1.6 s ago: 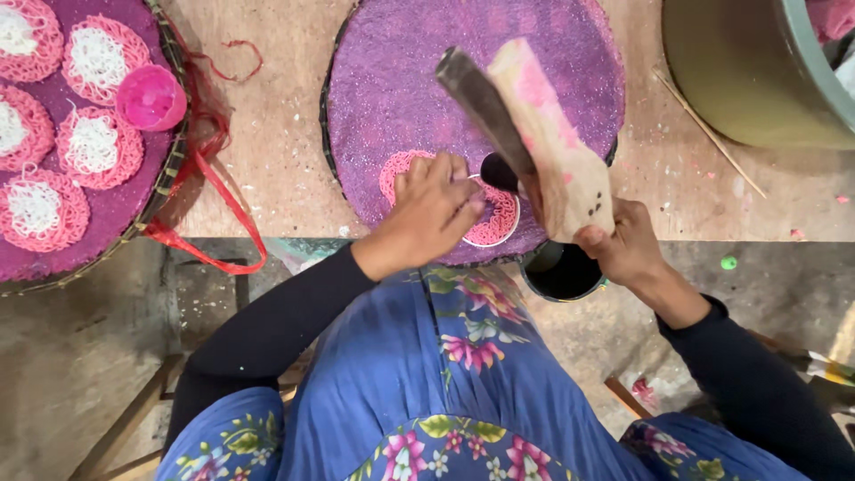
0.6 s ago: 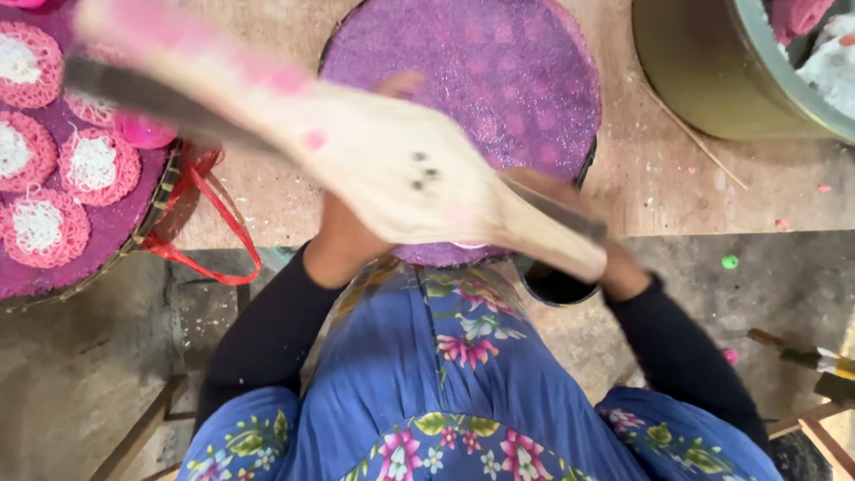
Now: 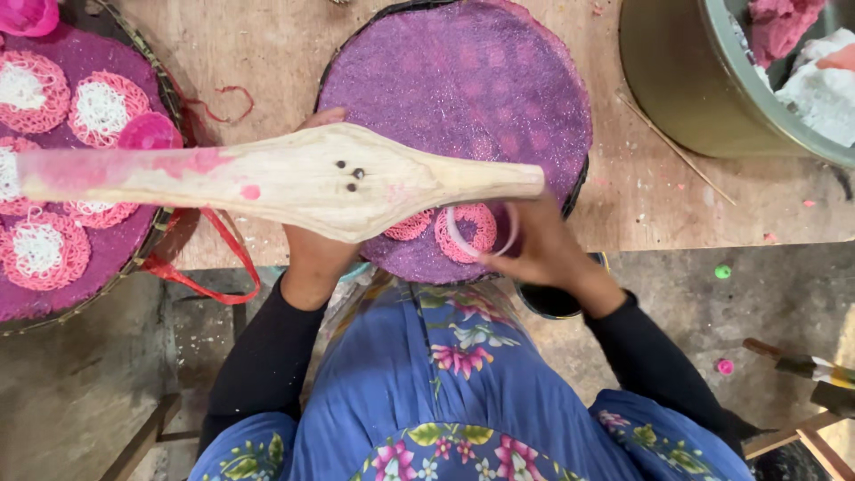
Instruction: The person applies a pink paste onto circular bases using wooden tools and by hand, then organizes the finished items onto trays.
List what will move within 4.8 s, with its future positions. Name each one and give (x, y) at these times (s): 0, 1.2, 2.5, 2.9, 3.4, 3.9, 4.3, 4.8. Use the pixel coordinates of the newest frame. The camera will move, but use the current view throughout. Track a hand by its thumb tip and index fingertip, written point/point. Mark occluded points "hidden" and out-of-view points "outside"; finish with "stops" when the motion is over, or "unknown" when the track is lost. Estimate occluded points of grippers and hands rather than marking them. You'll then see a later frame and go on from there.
pale wooden press plunger: (334, 176) (692, 87) outside outside outside outside outside outside
wooden press handle with black barrel: hidden (567, 200) (734, 97) (627, 137) (653, 122) (764, 12) (738, 21) (722, 28)
white ring mold: (482, 227) hidden hidden hidden hidden hidden (526, 168) (526, 168)
left hand: (399, 189)/(340, 128) (583, 131)/(592, 111) (744, 32)/outside (625, 50)/outside (660, 42)/outside outside outside outside
right hand: (483, 256)/(496, 183) outside (649, 22)/(658, 0) (746, 33)/(749, 23) outside (750, 31)/(770, 13) (787, 46)/(804, 26) (764, 38)/(762, 44)

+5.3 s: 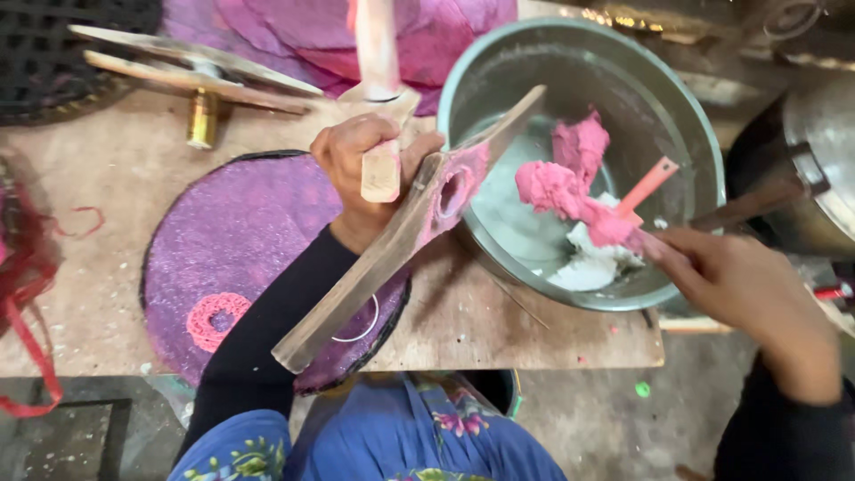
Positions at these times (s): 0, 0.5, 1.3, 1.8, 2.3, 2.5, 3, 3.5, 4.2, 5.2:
pale wooden press plunger: (379, 104) (334, 100) (238, 68) (245, 70) (299, 67) (339, 194) (381, 292) (500, 207) (409, 245) (466, 169)
wooden press handle with black barrel: (448, 194) (395, 207) (325, 155) (326, 155) (117, 152) (116, 169) (243, 192) (323, 269) (365, 287) (412, 182)
round tray with purple liner: (274, 267) (274, 267) (274, 267) (274, 267) (274, 267) (274, 267) (274, 267) (274, 267) (274, 267) (299, 252)
flat brown knife for pink dough: (641, 240) (593, 236) (431, 225) (442, 226) (674, 196) (648, 212) (626, 202) stops
left hand: (440, 142)/(408, 135) (413, 157)/(391, 149) (383, 129)/(356, 113) (381, 136)/(352, 108) (210, 152)/(183, 116) (221, 187)/(201, 145) (273, 213)/(301, 167) (364, 282)/(332, 239) (372, 312)/(356, 267) (184, 343)/(178, 329)
right hand: (655, 254)/(656, 244) (495, 226)/(490, 194) (444, 237)/(449, 220) (453, 237)/(454, 219) (632, 192)/(640, 185) (602, 184)/(602, 182) (365, 353)/(350, 284) (493, 266)/(488, 177) (424, 329)/(400, 297) (464, 243)/(414, 227)

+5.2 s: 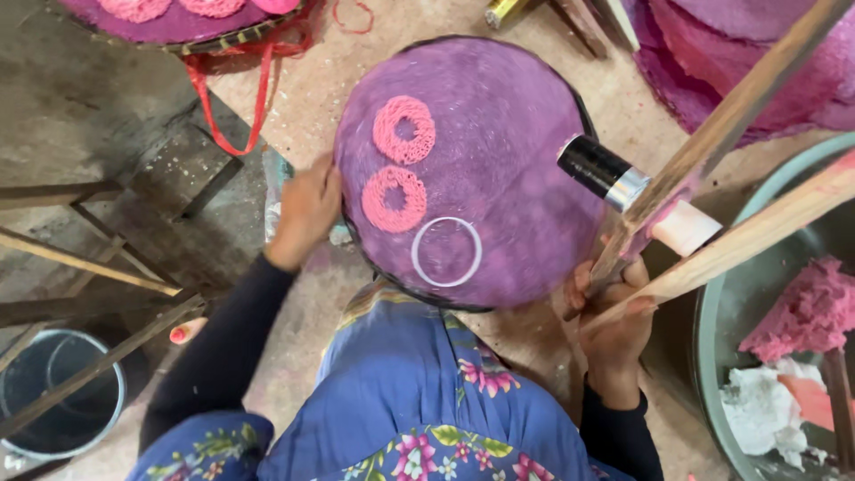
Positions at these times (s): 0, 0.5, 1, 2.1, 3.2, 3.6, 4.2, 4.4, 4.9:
pale wooden press plunger: (728, 243) (614, 220) (516, 185) (520, 220) (562, 205) (396, 148) (379, 141) stops
wooden press handle with black barrel: (655, 207) (547, 214) (465, 206) (472, 216) (495, 196) (359, 190) (368, 187) stops
round tray with purple liner: (470, 171) (502, 173) stops
left hand: (338, 173)/(339, 157) (439, 43)/(447, 20) (356, 3)/(427, 35) (399, 77)/(415, 108) (494, 189)/(534, 154) (425, 191)/(421, 148) (420, 190)/(403, 147) (426, 187)/(407, 143) (423, 182)/(400, 137)
right hand: (662, 308)/(604, 241) (601, 302)/(562, 286) (582, 248)/(540, 282) (554, 270)/(578, 312) (621, 276)/(561, 295) (473, 254)/(486, 233) (478, 260)/(483, 229) (476, 262)/(482, 230) (478, 267)/(476, 239)

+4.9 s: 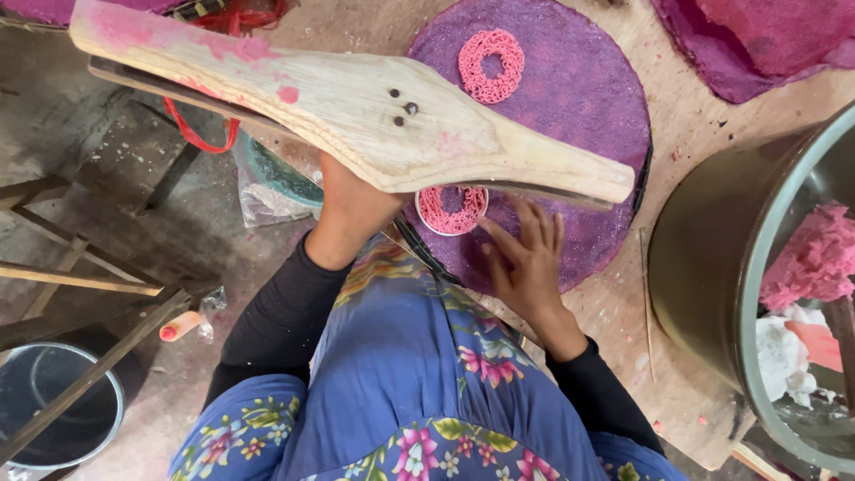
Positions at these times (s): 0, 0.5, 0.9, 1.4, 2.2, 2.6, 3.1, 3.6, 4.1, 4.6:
pale wooden press plunger: (381, 118) (382, 117) (390, 116) (383, 119) (378, 119) (379, 116) (373, 115) (452, 198) (735, 268) outside
wooden press handle with black barrel: (374, 171) (375, 170) (378, 167) (373, 170) (371, 168) (369, 163) (366, 162) (472, 214) (613, 283) (551, 243)
white ring mold: (452, 202) (452, 202) (452, 202) (452, 202) (452, 202) (455, 203) (479, 214) (502, 249) stops
left hand: (434, 165)/(404, 115) (437, 163)/(406, 111) (441, 165)/(412, 115) (432, 163)/(405, 118) (428, 163)/(400, 116) (427, 158)/(402, 113) (425, 160)/(397, 113) (478, 175)/(464, 133) (614, 222)/(638, 195) (546, 288)/(562, 243)
right hand: (490, 244)/(486, 215) (492, 246)/(488, 221) (484, 249)/(478, 227) (482, 247)/(476, 230) (482, 237)/(481, 206) (443, 237)/(478, 161) (465, 254)/(520, 177) (650, 266)/(695, 207) outside outside

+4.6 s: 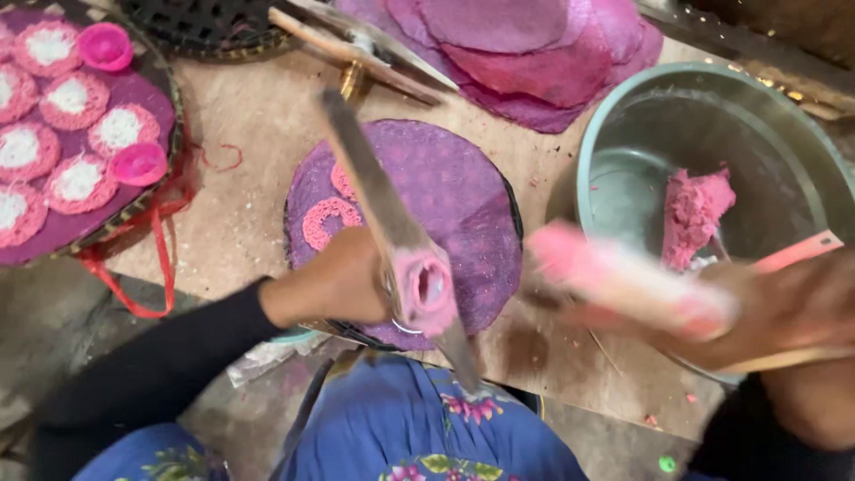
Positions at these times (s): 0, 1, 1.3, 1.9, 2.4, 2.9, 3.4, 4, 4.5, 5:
pale wooden press plunger: (695, 314) (453, 158) (462, 152) (482, 113) (426, 76) (414, 69) (423, 81) (475, 92) (467, 300) (630, 294)
wooden press handle with black barrel: (421, 283) (404, 318) (446, 282) (525, 225) (491, 155) (468, 147) (493, 170) (291, 124) (291, 210) (401, 165)
flat brown knife for pink dough: (719, 247) (755, 308) (722, 279) (684, 273) (693, 275) (524, 242) (564, 255) (764, 244) (748, 274) (748, 274)
left hand: (430, 319)/(432, 280) (402, 251)/(419, 231) (448, 207)/(422, 185) (542, 185)/(519, 153) (514, 153)/(496, 124) (503, 146)/(480, 108) (507, 156)/(478, 114) (374, 131)/(323, 88) (438, 170)/(427, 136) (446, 187)/(434, 163)
right hand: (710, 329)/(718, 304) (709, 258)/(717, 258) (722, 283)/(728, 290) (665, 280)/(670, 262) (687, 288)/(703, 264) (534, 305)/(544, 259) (565, 283)/(575, 254) (766, 268)/(768, 274) (553, 287)/(546, 262) (664, 304)/(589, 273)

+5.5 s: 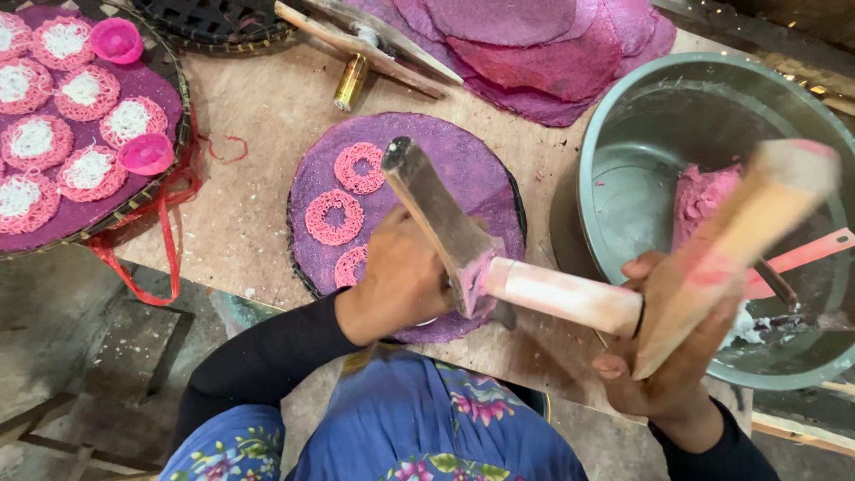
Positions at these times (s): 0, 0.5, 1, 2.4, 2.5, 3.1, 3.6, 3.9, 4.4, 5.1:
pale wooden press plunger: (675, 301) (590, 315) (539, 227) (496, 216) (476, 203) (457, 219) (429, 239) (436, 245) (433, 237) (528, 235)
wooden press handle with black barrel: (470, 267) (502, 318) (457, 238) (401, 218) (377, 214) (397, 241) (382, 246) (390, 258) (390, 236) (468, 247)
left hand: (491, 297)/(489, 239) (494, 338)/(489, 313) (432, 310)/(412, 244) (290, 59)/(342, 31) (264, 44)/(349, 25) (267, 95)/(336, 83) (277, 113)/(319, 120) (290, 135)/(326, 135) (305, 116)/(332, 127) (336, 160)/(376, 113)
right hand: (601, 363)/(740, 293) (545, 379)/(628, 290) (531, 302)/(487, 263) (493, 294)/(474, 257) (478, 272)/(440, 248) (527, 268)/(507, 284) (483, 284)/(489, 281) (485, 292)/(490, 295) (473, 290)/(495, 292) (533, 301)/(529, 296)

